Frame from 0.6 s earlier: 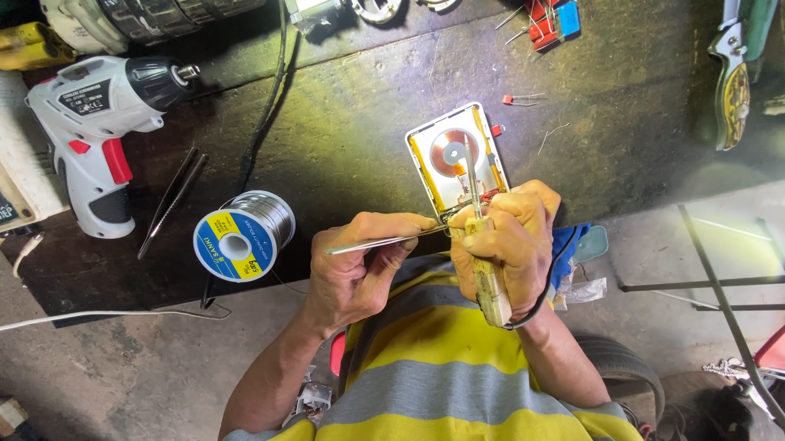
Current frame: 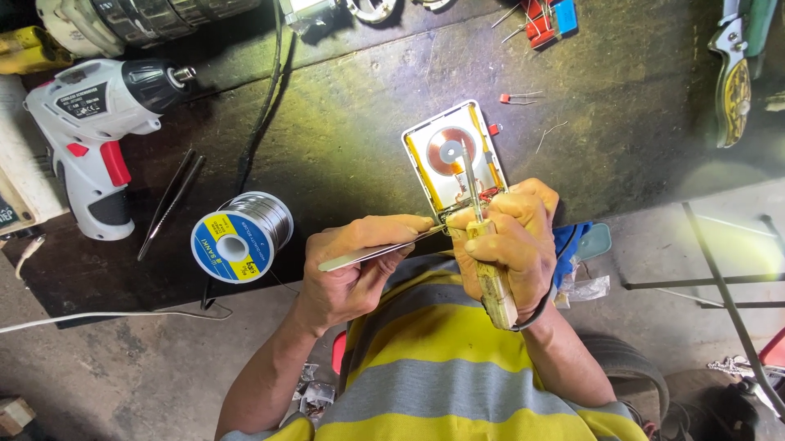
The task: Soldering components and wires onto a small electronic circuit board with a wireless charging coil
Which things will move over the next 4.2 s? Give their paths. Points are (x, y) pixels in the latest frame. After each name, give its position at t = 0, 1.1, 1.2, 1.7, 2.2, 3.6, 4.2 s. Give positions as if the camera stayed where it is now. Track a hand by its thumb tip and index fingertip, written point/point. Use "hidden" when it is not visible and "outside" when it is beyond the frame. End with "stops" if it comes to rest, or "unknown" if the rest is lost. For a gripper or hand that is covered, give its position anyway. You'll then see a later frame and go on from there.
yellow-handled soldering iron: (488, 255) (586, 265) (625, 246) (627, 221) (604, 214) (584, 221) (581, 220)
right hand: (451, 214)/(463, 246) (536, 263)/(553, 255) (649, 277)/(610, 233) (606, 221)/(583, 211) (551, 209)/(552, 204) (526, 208)/(534, 206) (524, 206)/(534, 205)

